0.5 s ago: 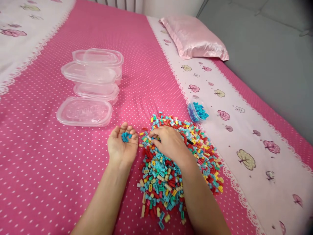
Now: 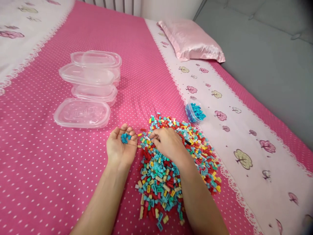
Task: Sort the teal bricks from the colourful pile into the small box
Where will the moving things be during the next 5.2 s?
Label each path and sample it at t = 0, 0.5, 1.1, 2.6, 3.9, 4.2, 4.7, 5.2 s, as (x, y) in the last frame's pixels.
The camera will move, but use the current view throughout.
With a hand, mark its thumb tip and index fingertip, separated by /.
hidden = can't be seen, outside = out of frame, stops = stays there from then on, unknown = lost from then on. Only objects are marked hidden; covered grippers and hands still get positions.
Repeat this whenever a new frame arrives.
handful of teal bricks: (126, 138) (137, 136) (135, 135) (138, 135) (133, 136) (131, 137) (132, 136) (125, 146)
left hand: (121, 129)/(125, 126) (130, 125)/(140, 118) (129, 126)/(137, 119) (130, 125)/(141, 121) (131, 127)/(136, 126) (129, 123)/(133, 128) (120, 118)/(135, 130) (100, 120)/(130, 148)
right hand: (155, 138)/(149, 140) (152, 127)/(148, 124) (163, 124)/(157, 117) (161, 122)/(158, 120) (195, 145)/(193, 151) (222, 151)/(212, 147) (246, 198)/(253, 187) (248, 199)/(255, 189)

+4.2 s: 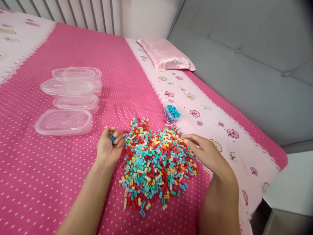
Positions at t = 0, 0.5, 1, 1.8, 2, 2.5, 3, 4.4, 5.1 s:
handful of teal bricks: (112, 139) (110, 136) (98, 138) (103, 138) (111, 153) (120, 170) (121, 167) (121, 169) (125, 173)
left hand: (111, 128)/(113, 130) (99, 122)/(111, 130) (77, 120)/(101, 137) (87, 122)/(101, 134) (106, 138)/(111, 149) (120, 155)/(125, 161) (118, 155)/(124, 156) (119, 155)/(125, 157) (123, 159)/(129, 157)
right hand: (187, 140)/(182, 139) (218, 180)/(224, 170) (219, 180)/(225, 171) (219, 179)/(225, 171) (218, 170)/(222, 162) (183, 145)/(177, 140) (182, 147)/(179, 143) (177, 147)/(174, 144) (148, 163)/(142, 159)

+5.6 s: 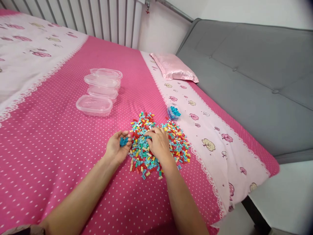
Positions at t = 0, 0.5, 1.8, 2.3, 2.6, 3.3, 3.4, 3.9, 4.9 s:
handful of teal bricks: (124, 142) (127, 143) (132, 146) (118, 141) hidden hidden hidden hidden hidden
left hand: (124, 134)/(125, 134) (127, 135)/(130, 134) (133, 136)/(137, 136) (120, 127)/(122, 132) (125, 124)/(128, 132) (146, 160)/(141, 162) (150, 159)/(151, 160) (140, 139)/(143, 135) (153, 194)/(158, 194)
right hand: (148, 139)/(144, 136) (152, 135)/(150, 132) (148, 140)/(145, 139) (199, 151)/(201, 147) (204, 156)/(207, 152) stops

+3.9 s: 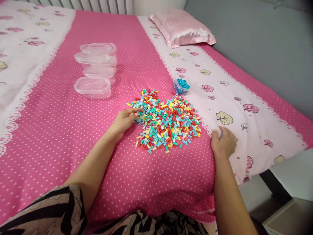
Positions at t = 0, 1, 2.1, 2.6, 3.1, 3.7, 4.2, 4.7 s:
left hand: (139, 115)/(143, 112) (156, 165)/(162, 165) (123, 106)/(127, 104) (125, 119)/(125, 112) (146, 122)/(148, 110) (163, 152)/(172, 146) (149, 127)/(153, 117) (172, 150)/(174, 140)
right hand: (215, 131)/(220, 126) (215, 131)/(219, 126) (215, 132)/(219, 127) (215, 132)/(218, 127) (215, 131)/(218, 126) (215, 131)/(218, 126) (215, 132)/(219, 126) (191, 118)/(192, 111)

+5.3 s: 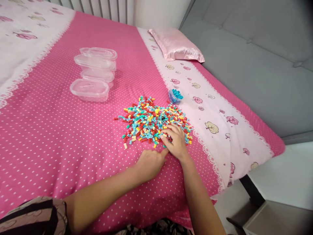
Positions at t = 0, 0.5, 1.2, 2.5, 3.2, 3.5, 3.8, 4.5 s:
right hand: (162, 135)/(161, 132) (176, 131)/(175, 125) (176, 132)/(174, 125) (176, 132)/(174, 125) (177, 132)/(175, 124) (179, 132)/(179, 122) (178, 132)/(179, 122) (162, 125)/(160, 124)

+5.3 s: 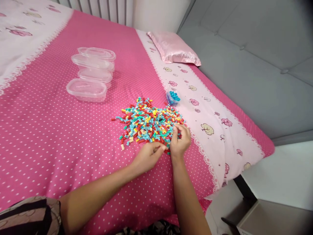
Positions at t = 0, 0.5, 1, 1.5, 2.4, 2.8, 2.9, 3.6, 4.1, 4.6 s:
handful of teal bricks: hidden (151, 152) (152, 154) (156, 164) (156, 165) (156, 165) (156, 165) (155, 163) stops
left hand: (165, 147)/(168, 151) (156, 139)/(163, 145) (159, 142)/(162, 149) (168, 153)/(164, 162) (166, 159)/(165, 163) (166, 159)/(165, 163) (166, 159)/(165, 163) (166, 157)/(165, 162) (163, 150)/(166, 160) (163, 152)/(166, 160)
right hand: (176, 128)/(174, 125) (167, 136)/(163, 134) (167, 142)/(161, 140) (162, 134)/(156, 129) (154, 139)/(151, 135) (152, 138)/(151, 137) (152, 138)/(150, 138) (160, 139)/(157, 138) (168, 157)/(164, 156) (170, 145)/(183, 131)

